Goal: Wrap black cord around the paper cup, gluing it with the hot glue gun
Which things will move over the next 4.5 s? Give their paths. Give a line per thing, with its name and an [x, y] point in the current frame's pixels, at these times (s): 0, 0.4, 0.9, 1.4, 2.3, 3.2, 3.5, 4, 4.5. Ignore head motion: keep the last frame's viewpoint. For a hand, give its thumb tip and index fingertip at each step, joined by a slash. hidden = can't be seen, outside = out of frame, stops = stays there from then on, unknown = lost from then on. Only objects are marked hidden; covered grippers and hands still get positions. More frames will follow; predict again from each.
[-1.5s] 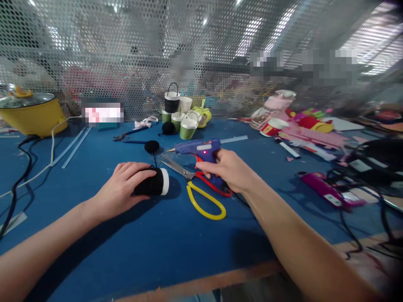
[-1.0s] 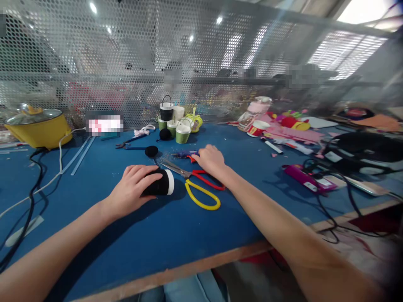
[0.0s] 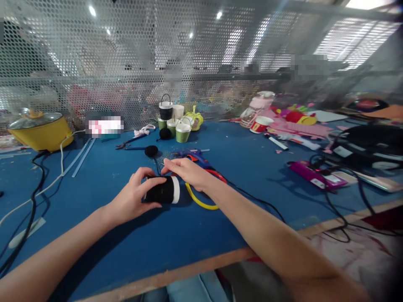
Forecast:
paper cup wrapped in black cord: [162, 190] [165, 193] [161, 196] [163, 195] [164, 191] [164, 190] [162, 186] [155, 180] [158, 189]
left hand: [159, 200]/[167, 180] [157, 200]/[168, 184] [163, 207]/[161, 182] [164, 209]/[165, 182] [162, 203]/[165, 179] [163, 203]/[165, 179] [162, 200]/[162, 175] [158, 192]/[154, 169] [161, 203]/[162, 173]
right hand: [163, 159]/[163, 174] [157, 174]/[159, 176] [170, 154]/[174, 161] [167, 159]/[171, 166] [162, 169]/[169, 173] [162, 170]/[170, 174] [163, 165]/[167, 172] [163, 176]/[169, 180] [171, 160]/[164, 167]

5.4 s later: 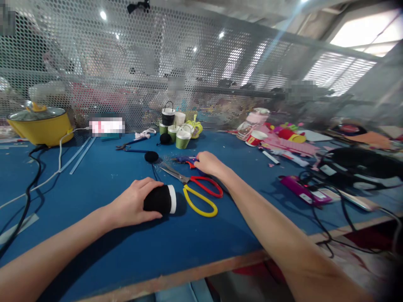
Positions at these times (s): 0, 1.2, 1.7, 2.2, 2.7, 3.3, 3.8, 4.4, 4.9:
paper cup wrapped in black cord: [160, 200] [151, 187] stops
blue hot glue gun: [190, 160] [194, 176] [194, 180] [195, 178] [195, 175] [196, 181] [195, 176] [189, 171] [195, 178]
left hand: [159, 212]/[164, 186] [151, 197]/[153, 175] stops
right hand: [188, 160]/[190, 162] [189, 185]/[205, 194] [190, 188]/[199, 194] [190, 187]/[201, 194] [190, 184]/[204, 194] [192, 190]/[199, 194] [189, 184]/[207, 193] [185, 179]/[199, 186] [191, 186]/[204, 194]

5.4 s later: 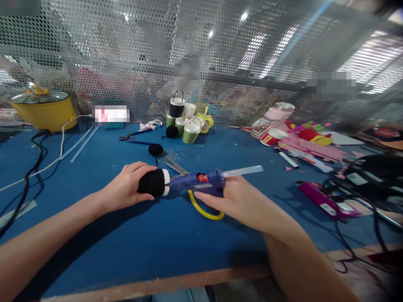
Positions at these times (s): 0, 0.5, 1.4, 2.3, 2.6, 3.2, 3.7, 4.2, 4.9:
paper cup wrapped in black cord: [154, 183] [155, 184] [157, 184] [159, 189] [160, 192] [161, 188] [161, 188] [161, 192] [155, 174]
blue hot glue gun: [202, 181] [197, 168] [196, 155] [200, 157] stops
ball of black cord: [156, 150] [156, 150] [156, 150] [156, 150] [156, 150] [154, 156] [153, 155] [153, 155] [157, 128]
left hand: [152, 193]/[156, 170] [151, 195]/[158, 172] [152, 194]/[162, 172] [159, 202]/[161, 176] [159, 205]/[164, 176] [159, 201]/[164, 175] [158, 200]/[164, 175] [159, 205]/[166, 178] [157, 185]/[155, 162]
right hand: [196, 192]/[211, 198] [191, 178]/[212, 187] [192, 149]/[200, 165] [170, 153]/[173, 160] [168, 157]/[171, 163] [164, 167]/[168, 172] [162, 168]/[167, 173] [164, 154]/[159, 147] [166, 122]/[153, 130]

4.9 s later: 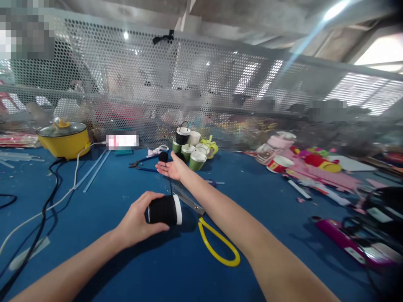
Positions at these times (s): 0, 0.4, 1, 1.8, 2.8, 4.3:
paper cup wrapped in black cord: [164, 211] [165, 212] [168, 219] [175, 238] [177, 242] [172, 233]
ball of black cord: [164, 157] [165, 158] [161, 164] stops
left hand: [167, 224]/[164, 198] [167, 227]/[165, 199] [172, 235]/[169, 203] [172, 252]/[179, 218] [169, 252]/[180, 230] [171, 246]/[177, 218]
right hand: [172, 152]/[160, 160] [171, 136]/[169, 138] [161, 158]/[166, 161] [183, 191]/[171, 208] [177, 211]/[183, 218] unknown

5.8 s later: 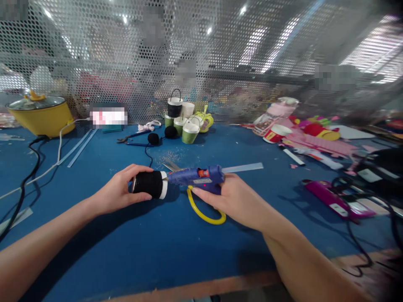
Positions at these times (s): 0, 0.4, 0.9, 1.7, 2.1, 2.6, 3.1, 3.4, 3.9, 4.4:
right hand: [193, 188]/[200, 195] [194, 190]/[209, 199] [195, 190]/[201, 197] [197, 190]/[199, 194] [198, 193]/[201, 198] [197, 187]/[210, 199] [196, 186]/[204, 196] [193, 183]/[196, 189] [196, 188]/[206, 197] [197, 193]/[203, 199]

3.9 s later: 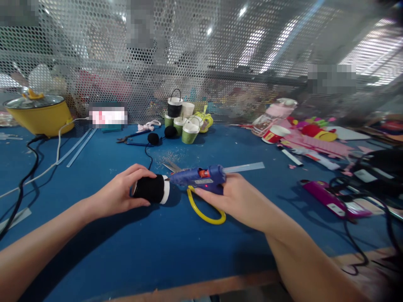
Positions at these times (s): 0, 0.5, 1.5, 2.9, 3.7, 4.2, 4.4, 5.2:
paper cup wrapped in black cord: [151, 190] [151, 188] [152, 187] [161, 195] [161, 202] [163, 200] [163, 201] [163, 197]
blue hot glue gun: [203, 178] [204, 183] [206, 150] [205, 160] stops
left hand: [149, 199]/[156, 178] [149, 199]/[154, 176] [149, 199]/[156, 177] [153, 204]/[166, 182] [156, 215]/[161, 185] [156, 217]/[163, 187] [156, 217]/[165, 188] [156, 215]/[162, 185]
right hand: [197, 188]/[206, 197] [198, 193]/[204, 199] [198, 158]/[200, 161] [171, 162]/[172, 167] [175, 160]/[176, 159] [172, 165]/[173, 164] [170, 168]/[171, 167] [166, 174]/[167, 172]

